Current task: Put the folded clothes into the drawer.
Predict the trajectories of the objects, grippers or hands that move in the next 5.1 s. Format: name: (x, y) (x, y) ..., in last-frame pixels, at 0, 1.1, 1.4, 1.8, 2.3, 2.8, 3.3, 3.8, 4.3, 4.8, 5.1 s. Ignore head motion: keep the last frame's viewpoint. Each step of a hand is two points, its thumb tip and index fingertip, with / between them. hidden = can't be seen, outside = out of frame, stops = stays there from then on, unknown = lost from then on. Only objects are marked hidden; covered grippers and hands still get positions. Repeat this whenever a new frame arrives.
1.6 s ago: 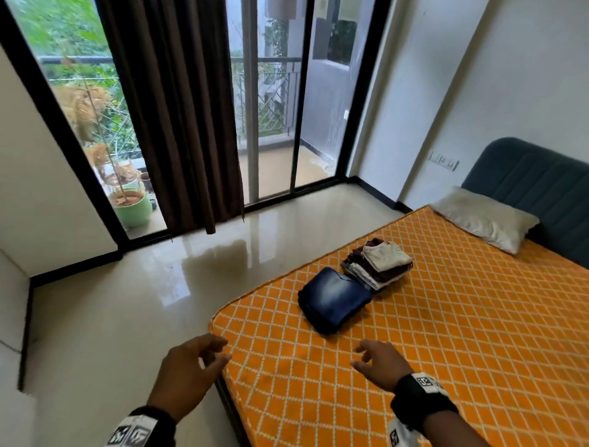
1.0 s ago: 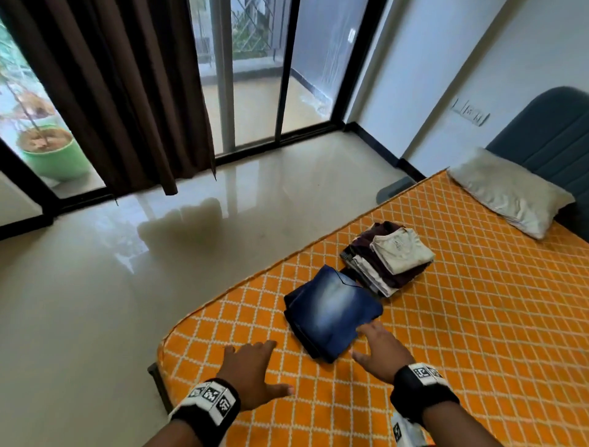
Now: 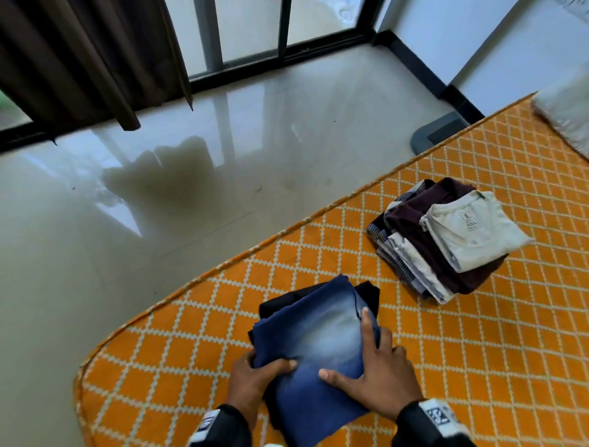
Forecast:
stack of folded blue jeans: (318, 358) outside hidden hidden hidden hidden hidden hidden hidden hidden hidden
left hand: (295, 374)/(285, 358) outside unknown
right hand: (323, 372)/(367, 306) outside outside unknown

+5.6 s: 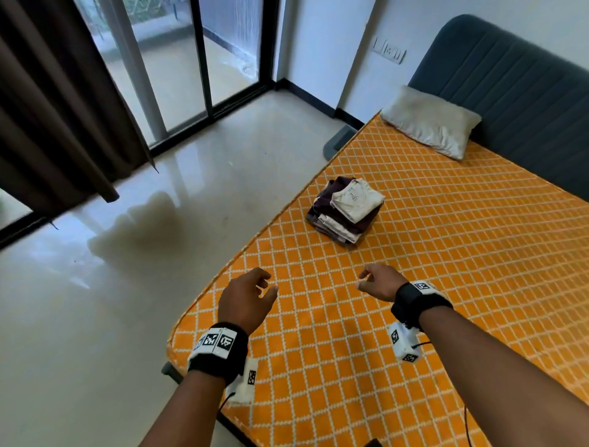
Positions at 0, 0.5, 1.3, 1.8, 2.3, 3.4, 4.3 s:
stack of folded shirts: (346, 209) (346, 209) (351, 206) (343, 233) (316, 285) (179, 360) outside
left hand: (277, 287)/(270, 279) (337, 254)/(311, 234) (351, 210)/(337, 220) (342, 242)/(329, 248) (318, 293)/(304, 291) (117, 421)/(105, 386) unknown
right hand: (356, 285)/(362, 277) (368, 239)/(374, 222) (355, 234)/(353, 202) (352, 240)/(348, 231) (337, 273)/(332, 272) (200, 360)/(195, 331) outside

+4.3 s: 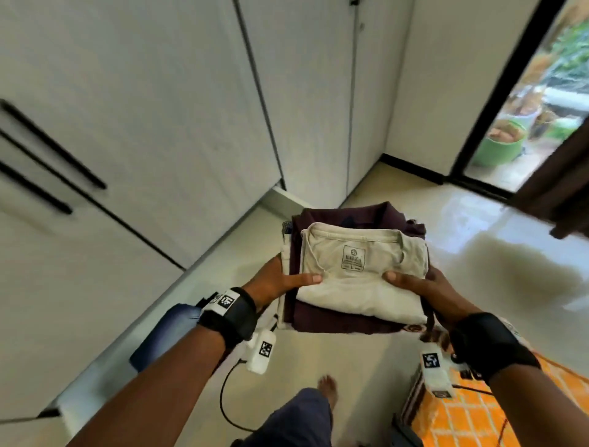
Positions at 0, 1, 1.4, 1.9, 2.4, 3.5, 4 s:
stack of folded shirts: (354, 272) (250, 283) (250, 285) (252, 285) (246, 271) (246, 271) hidden
wide wardrobe drawer: (225, 281) (225, 281) (225, 281) (225, 281) (225, 281) (216, 300) (204, 284)
left hand: (324, 276)/(318, 250) (236, 290)/(233, 286) (240, 287)/(238, 291) (232, 282)/(219, 294) (212, 336)/(206, 339) (215, 341)/(217, 339) (192, 308)/(195, 308)
right hand: (385, 280)/(388, 257) (250, 253)/(259, 250) (249, 254)/(258, 249) (250, 255)/(265, 240) (279, 289)/(291, 295) (247, 302)/(250, 303) (218, 270)/(221, 272)

